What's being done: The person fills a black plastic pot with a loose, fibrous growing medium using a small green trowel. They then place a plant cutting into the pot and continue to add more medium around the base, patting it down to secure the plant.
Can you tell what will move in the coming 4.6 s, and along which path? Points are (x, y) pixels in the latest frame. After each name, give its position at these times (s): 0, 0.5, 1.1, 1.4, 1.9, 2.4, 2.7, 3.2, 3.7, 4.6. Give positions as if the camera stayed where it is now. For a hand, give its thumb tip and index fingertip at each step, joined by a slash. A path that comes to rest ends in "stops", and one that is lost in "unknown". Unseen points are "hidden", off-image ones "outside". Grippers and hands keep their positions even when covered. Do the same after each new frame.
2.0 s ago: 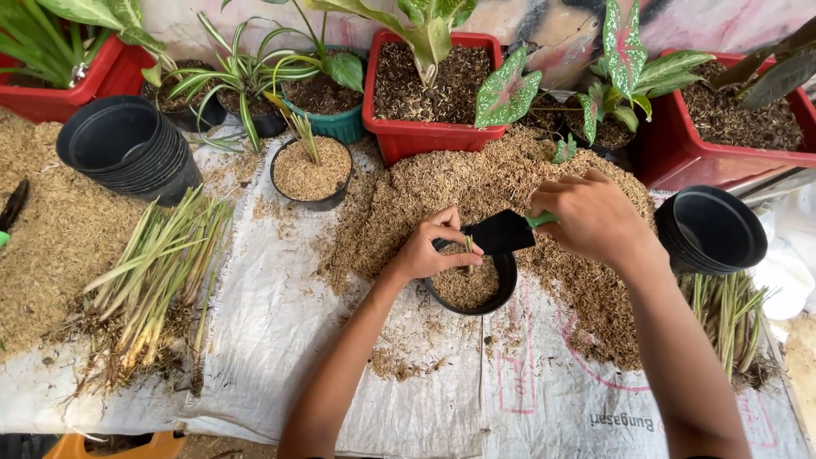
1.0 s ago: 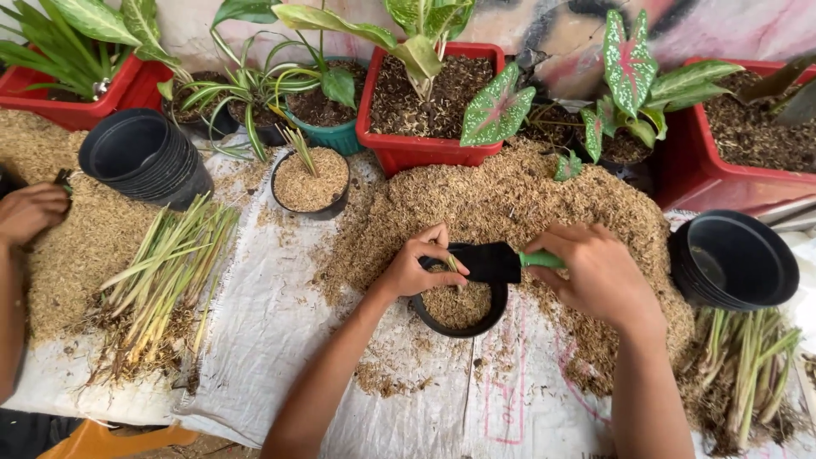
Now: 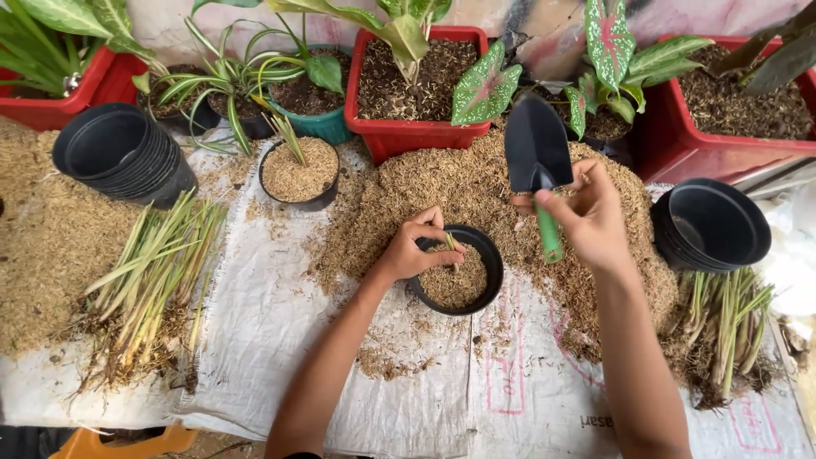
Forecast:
black trowel with green handle: (541, 168) (497, 218) (489, 235) (486, 236) (497, 218) (490, 212) (486, 214) (483, 208) (475, 218) (483, 211)
right hand: (539, 191)/(552, 172) (491, 215)/(499, 201) (485, 228)/(494, 189) (482, 231)/(491, 199) (500, 213)/(516, 183) (493, 210)/(510, 175) (497, 210)/(510, 177) (499, 197)/(513, 157) (491, 208)/(498, 164) (504, 197)/(510, 164)

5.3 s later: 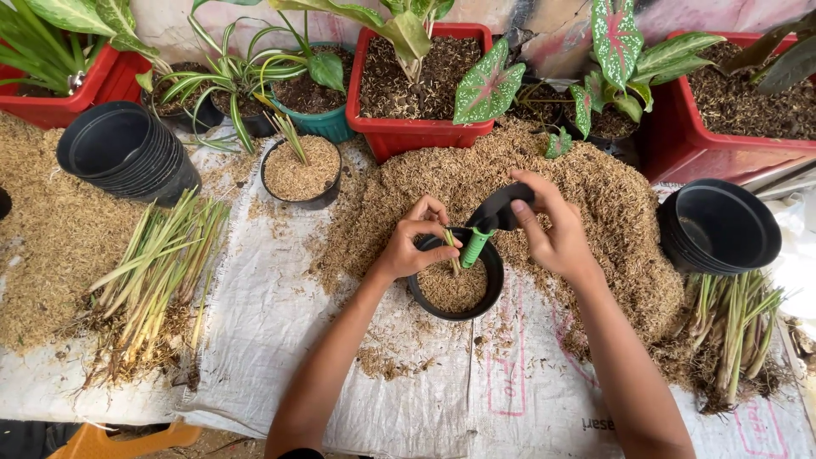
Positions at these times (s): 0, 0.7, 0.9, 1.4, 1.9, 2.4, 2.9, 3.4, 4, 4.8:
black trowel with green handle: (491, 219) (483, 222) (488, 222) (490, 219) (486, 223) (484, 216) (479, 219) (489, 230) (475, 259) (448, 266)
right hand: (514, 198)/(508, 165) (501, 211)/(494, 169) (506, 208)/(502, 168) (507, 208)/(506, 166) (500, 206)/(500, 166) (499, 205)/(507, 163) (494, 218)/(497, 176) (508, 229)/(504, 195) (498, 259)/(491, 233) (473, 268)/(468, 276)

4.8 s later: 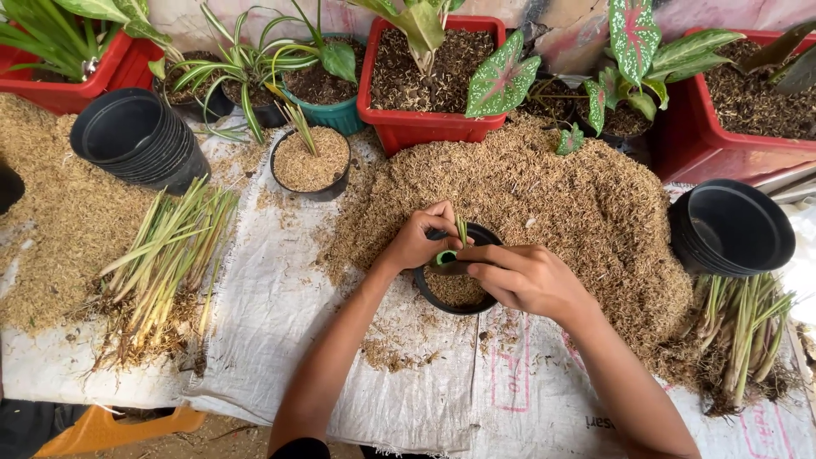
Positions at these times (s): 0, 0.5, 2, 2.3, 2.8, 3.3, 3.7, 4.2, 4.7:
black trowel with green handle: (456, 263) (457, 269) (489, 218) (494, 222) (501, 234) (571, 182) (547, 174) (554, 214) (569, 287)
green plant cutting: (462, 232) (464, 235) (464, 248) (463, 247) (468, 245) (468, 240) (481, 258) (459, 251) (468, 250)
left hand: (468, 247)/(463, 245) (470, 247)/(465, 244) (469, 258)/(461, 253) (469, 254)/(459, 251) (473, 252)/(466, 250) (475, 249)/(475, 242) (497, 267)/(497, 260) (471, 262)/(464, 256) (475, 261)/(468, 257)
right hand: (481, 266)/(476, 273) (487, 266)/(472, 269) (503, 220)/(511, 184) (513, 223)/(513, 189) (488, 252)/(491, 232) (551, 194)/(546, 209) (549, 203)/(554, 190) (581, 237)/(593, 218) (603, 304)/(608, 298)

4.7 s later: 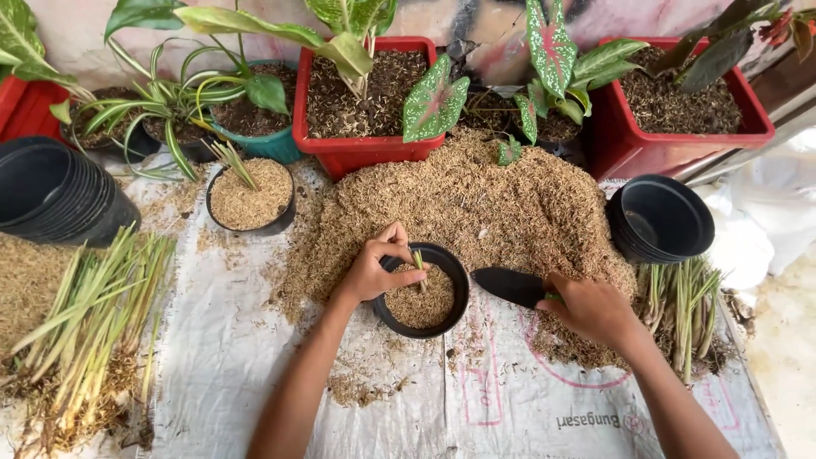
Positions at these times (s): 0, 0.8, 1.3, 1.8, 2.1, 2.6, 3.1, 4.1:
black trowel with green handle: (518, 288) (488, 265) (486, 263) (510, 265) (480, 266) (453, 265) (449, 254) (503, 266)
right hand: (550, 300)/(554, 294) (501, 275)/(510, 265) (494, 274)/(504, 263) (521, 272)/(528, 258) (500, 270)/(504, 258) (489, 261)/(487, 254) (472, 255)/(480, 251) (515, 280)/(524, 272)

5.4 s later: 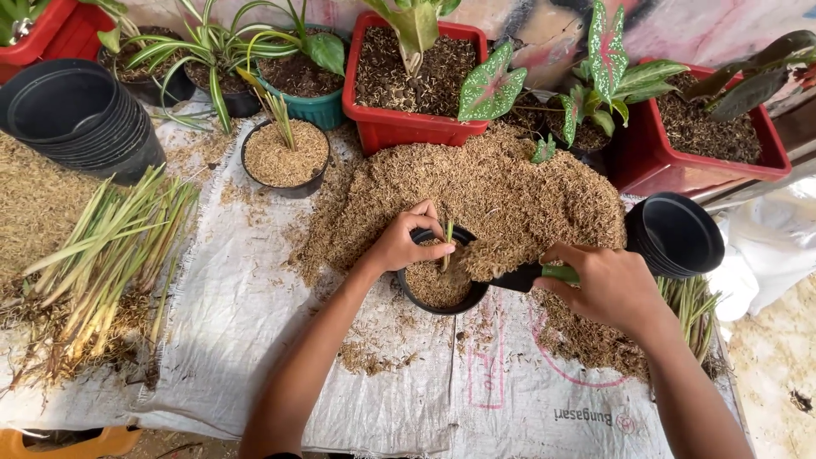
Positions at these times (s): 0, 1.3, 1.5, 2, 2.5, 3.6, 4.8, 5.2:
black trowel with green handle: (520, 274) (470, 273) (467, 285) (538, 245) (529, 258) (528, 240) (485, 238) (479, 244)
right hand: (548, 282)/(552, 267) (499, 274)/(504, 262) (493, 283)/(497, 272) (563, 253)/(570, 241) (552, 271)/(563, 264) (543, 250)/(547, 242) (513, 247)/(520, 232) (498, 245)/(504, 239)

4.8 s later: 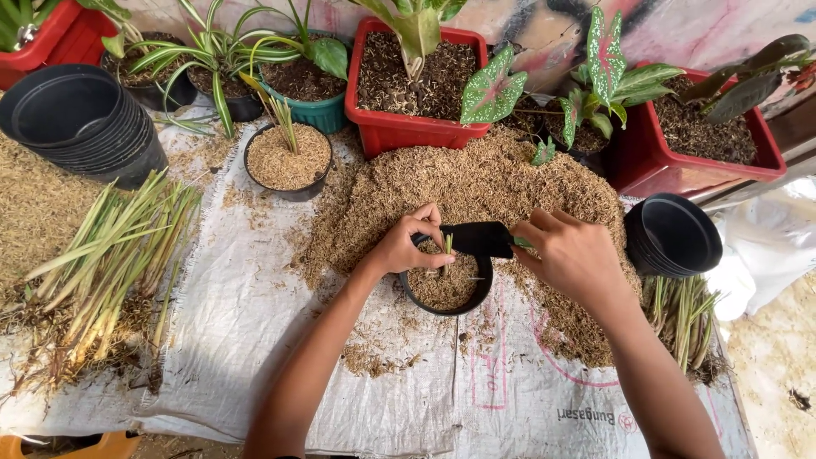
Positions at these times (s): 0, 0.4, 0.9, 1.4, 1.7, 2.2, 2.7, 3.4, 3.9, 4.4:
black trowel with green handle: (487, 240) (481, 246) (483, 245) (486, 246) (501, 264) (468, 270) (484, 275) (526, 255) (488, 257) (542, 161)
right hand: (515, 248)/(521, 234) (499, 247)/(506, 240) (501, 246)/(504, 240) (510, 253)/(515, 246) (531, 270)/(533, 269) (502, 280)/(487, 262) (522, 270)/(514, 270) (558, 271)/(559, 260) (511, 272)/(516, 267) (554, 186)/(540, 176)

